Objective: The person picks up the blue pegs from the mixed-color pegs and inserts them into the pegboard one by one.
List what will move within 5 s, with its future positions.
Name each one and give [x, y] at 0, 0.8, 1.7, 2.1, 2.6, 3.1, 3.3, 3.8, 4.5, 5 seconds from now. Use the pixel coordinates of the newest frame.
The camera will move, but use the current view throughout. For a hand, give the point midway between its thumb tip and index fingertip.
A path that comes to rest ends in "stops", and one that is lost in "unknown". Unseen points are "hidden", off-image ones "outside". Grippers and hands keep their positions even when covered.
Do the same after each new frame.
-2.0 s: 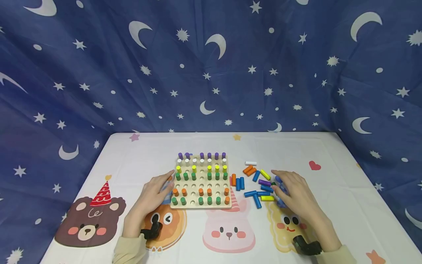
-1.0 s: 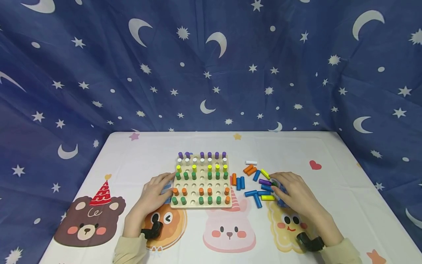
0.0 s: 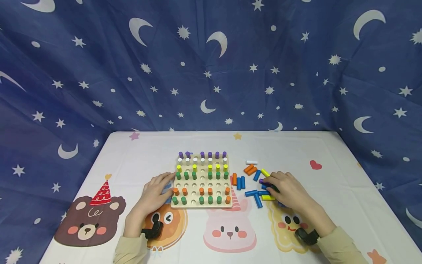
blue peg: [265, 187] [265, 187] [265, 186] [265, 186] [265, 186] [265, 186] [265, 185] [262, 184] [257, 184] [252, 184]
right hand: [263, 186] [262, 186] [262, 187] [262, 187] [263, 187] [263, 186] [263, 185] [260, 185] [255, 185] [249, 184]

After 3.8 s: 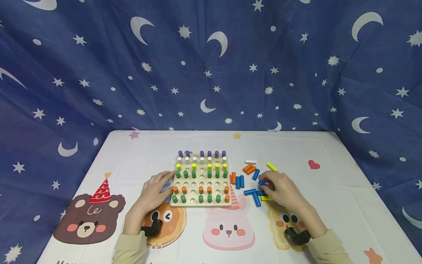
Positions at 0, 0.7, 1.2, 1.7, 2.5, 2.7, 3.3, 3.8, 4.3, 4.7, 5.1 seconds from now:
blue peg: [261, 183] [256, 183] [251, 183] [245, 181] [234, 177] [230, 177] [220, 175] [210, 173] [199, 173] [193, 173] [187, 173]
right hand: [259, 184] [254, 184] [248, 183] [243, 182] [232, 178] [228, 178] [219, 176] [210, 174] [199, 173] [193, 173] [186, 173]

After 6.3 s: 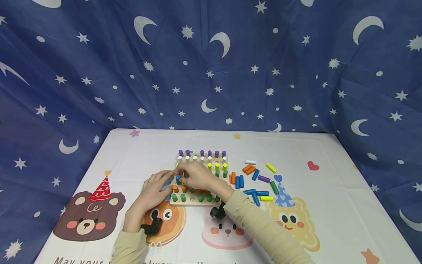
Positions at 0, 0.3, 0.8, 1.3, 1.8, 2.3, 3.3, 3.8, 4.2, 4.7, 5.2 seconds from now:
right hand: [177, 177] [177, 177] [176, 179] [176, 180] [177, 178] [178, 177] [195, 180] [210, 181] [221, 182] [232, 186] [240, 188]

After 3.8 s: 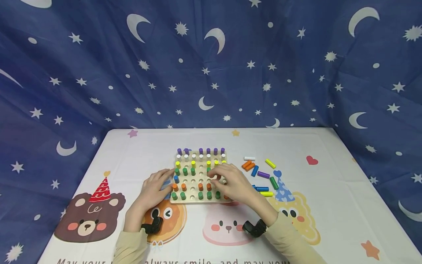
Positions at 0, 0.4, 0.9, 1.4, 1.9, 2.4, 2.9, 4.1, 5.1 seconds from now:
blue peg: [249, 188] [249, 188] [249, 188] [249, 188] [249, 188] [248, 188] [247, 188] [246, 186] [242, 183]
right hand: [209, 179] [219, 180] [231, 183] [239, 185] [243, 187] [242, 188] [242, 190] [242, 187] [240, 183]

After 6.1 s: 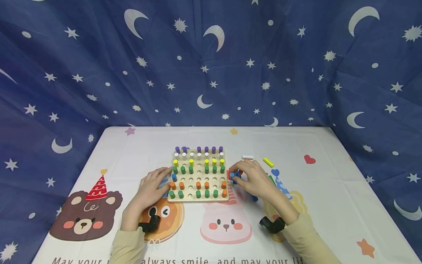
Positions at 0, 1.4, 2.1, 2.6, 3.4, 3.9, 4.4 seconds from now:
blue peg: [233, 175] [206, 171] [194, 174] [189, 174] [184, 175] stops
right hand: [231, 175] [206, 170] [193, 173] [187, 173] [184, 174] stops

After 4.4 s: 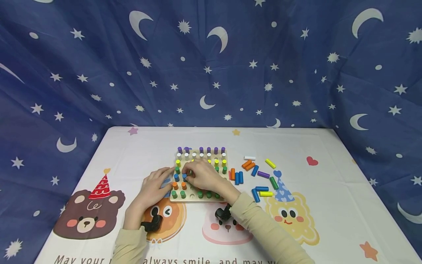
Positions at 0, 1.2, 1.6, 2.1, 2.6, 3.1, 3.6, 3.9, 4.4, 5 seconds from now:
right hand: [184, 176] [188, 176] [195, 179] [208, 183] [225, 185] [242, 184] [253, 185] [255, 186] stops

